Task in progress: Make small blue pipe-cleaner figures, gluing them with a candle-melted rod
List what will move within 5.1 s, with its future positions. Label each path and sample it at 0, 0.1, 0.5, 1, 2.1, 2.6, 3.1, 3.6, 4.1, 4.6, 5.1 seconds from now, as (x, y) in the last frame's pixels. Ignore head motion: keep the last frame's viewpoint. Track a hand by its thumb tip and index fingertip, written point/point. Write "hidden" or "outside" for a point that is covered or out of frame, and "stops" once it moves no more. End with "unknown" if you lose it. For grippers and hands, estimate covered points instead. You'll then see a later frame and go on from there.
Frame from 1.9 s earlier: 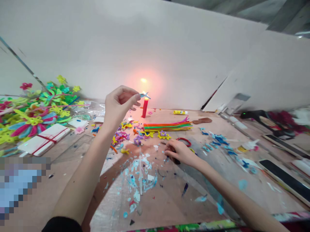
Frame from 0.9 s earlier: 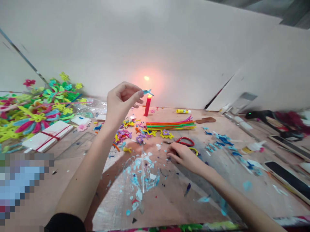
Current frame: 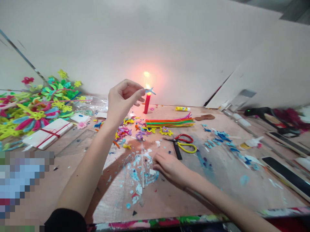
small light-blue pipe-cleaner figure: (149, 91) (149, 91) (150, 91) (159, 103) (161, 137) (158, 137) (157, 138) (157, 140) stops
left hand: (144, 91)/(142, 91) (145, 92)/(142, 91) (146, 92)/(144, 92) (155, 104)/(152, 103) (160, 134)/(156, 136) (157, 134)/(153, 136) (157, 135)/(152, 136) (158, 138)/(153, 139) (156, 140)/(153, 140) stops
right hand: (152, 165)/(155, 166) (158, 158)/(160, 160) (176, 161)/(171, 157) (182, 166)/(171, 161) (171, 152)/(172, 152) (167, 149)/(169, 151) (168, 148)/(170, 151) (174, 154)/(176, 154) (175, 152)/(176, 157) (170, 155)/(171, 157) (168, 154)/(169, 153)

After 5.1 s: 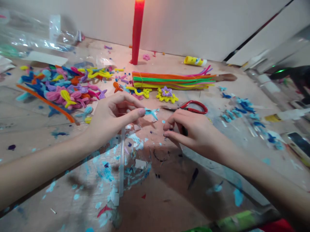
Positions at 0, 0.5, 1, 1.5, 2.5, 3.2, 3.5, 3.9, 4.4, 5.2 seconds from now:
small light-blue pipe-cleaner figure: (151, 113) (152, 114) (152, 114) (153, 115) (155, 120) stops
left hand: (145, 112)/(142, 110) (145, 112)/(143, 112) (147, 114)/(144, 111) (147, 115)/(145, 113) (150, 119)/(147, 118) (151, 119)/(147, 118) (149, 119)/(147, 117) (150, 119)/(147, 118) (150, 120)/(147, 118) (148, 117)/(146, 118)
right hand: (166, 132)/(169, 131) (168, 130)/(167, 135) (163, 129)/(166, 134) (164, 128)/(164, 131) (196, 159)/(182, 158) (196, 153)/(184, 158) (192, 151)/(180, 155) (189, 154)/(181, 160) (186, 142)/(181, 146) (170, 143)/(170, 131)

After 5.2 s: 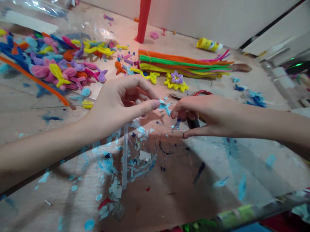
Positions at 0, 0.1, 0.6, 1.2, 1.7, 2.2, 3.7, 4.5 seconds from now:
small light-blue pipe-cleaner figure: (165, 107) (165, 107) (165, 108) (155, 116) hidden hidden (153, 115) (153, 115)
left hand: (156, 104)/(155, 103) (156, 104)/(155, 104) (156, 103)/(155, 103) (153, 113)/(151, 112) (164, 118)/(162, 118) unknown
right hand: (178, 135)/(177, 122) (177, 136)/(176, 124) (178, 135)/(182, 129) (186, 132)/(186, 133) (185, 132)/(186, 134) (186, 131)/(189, 134) (208, 147)/(211, 152) unknown

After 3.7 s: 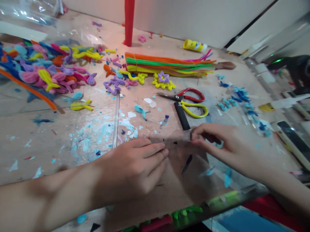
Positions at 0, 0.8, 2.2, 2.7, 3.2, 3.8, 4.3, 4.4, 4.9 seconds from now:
right hand: (193, 139)/(197, 144) outside (280, 156)/(261, 157) unknown

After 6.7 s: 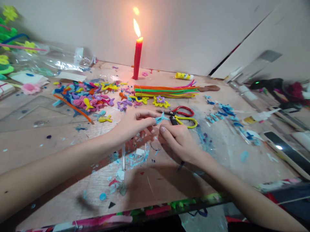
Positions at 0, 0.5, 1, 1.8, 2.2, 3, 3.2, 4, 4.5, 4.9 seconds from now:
small light-blue pipe-cleaner figure: (161, 119) (159, 117) (156, 115) (156, 116) (155, 117) (158, 121) (158, 122) (160, 125) stops
thin clear thread: (149, 180) (148, 180) (149, 183) (149, 181) (149, 182) hidden hidden (154, 190) stops
left hand: (155, 122)/(162, 119) (154, 121)/(160, 119) (153, 120)/(158, 121) (153, 120)/(155, 121) (153, 121)/(156, 123) (157, 124)/(160, 125) (158, 124)/(162, 123) (162, 129)/(160, 125) (162, 131)/(159, 128) (160, 133)/(158, 126)
right hand: (160, 128)/(165, 140) (160, 129)/(167, 143) (157, 132)/(159, 138) (160, 124)/(159, 134) (163, 125)/(164, 126) (160, 123)/(157, 131) (160, 123)/(157, 131) (163, 127)/(164, 136) (161, 128)/(161, 136) (160, 129)/(161, 136)

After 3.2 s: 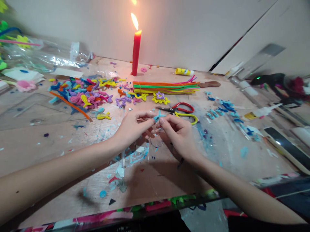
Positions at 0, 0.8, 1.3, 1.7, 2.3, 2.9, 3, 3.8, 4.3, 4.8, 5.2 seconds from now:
left hand: (158, 121)/(162, 119) (162, 125)/(160, 122) (162, 127)/(159, 125) (160, 129)/(158, 123) (163, 123)/(161, 126) (162, 122)/(161, 127) (161, 122)/(160, 127) (162, 121)/(159, 128) (162, 120)/(159, 126) (160, 120)/(158, 122) (159, 120)/(157, 122)
right hand: (159, 120)/(157, 128) (162, 123)/(164, 133) (161, 125)/(161, 133) (160, 125)/(161, 133) (161, 125)/(163, 134) (161, 126)/(162, 134) (161, 126)/(163, 135) (162, 127)/(166, 137) (162, 126)/(164, 136) (165, 122)/(166, 123) (162, 123)/(163, 123)

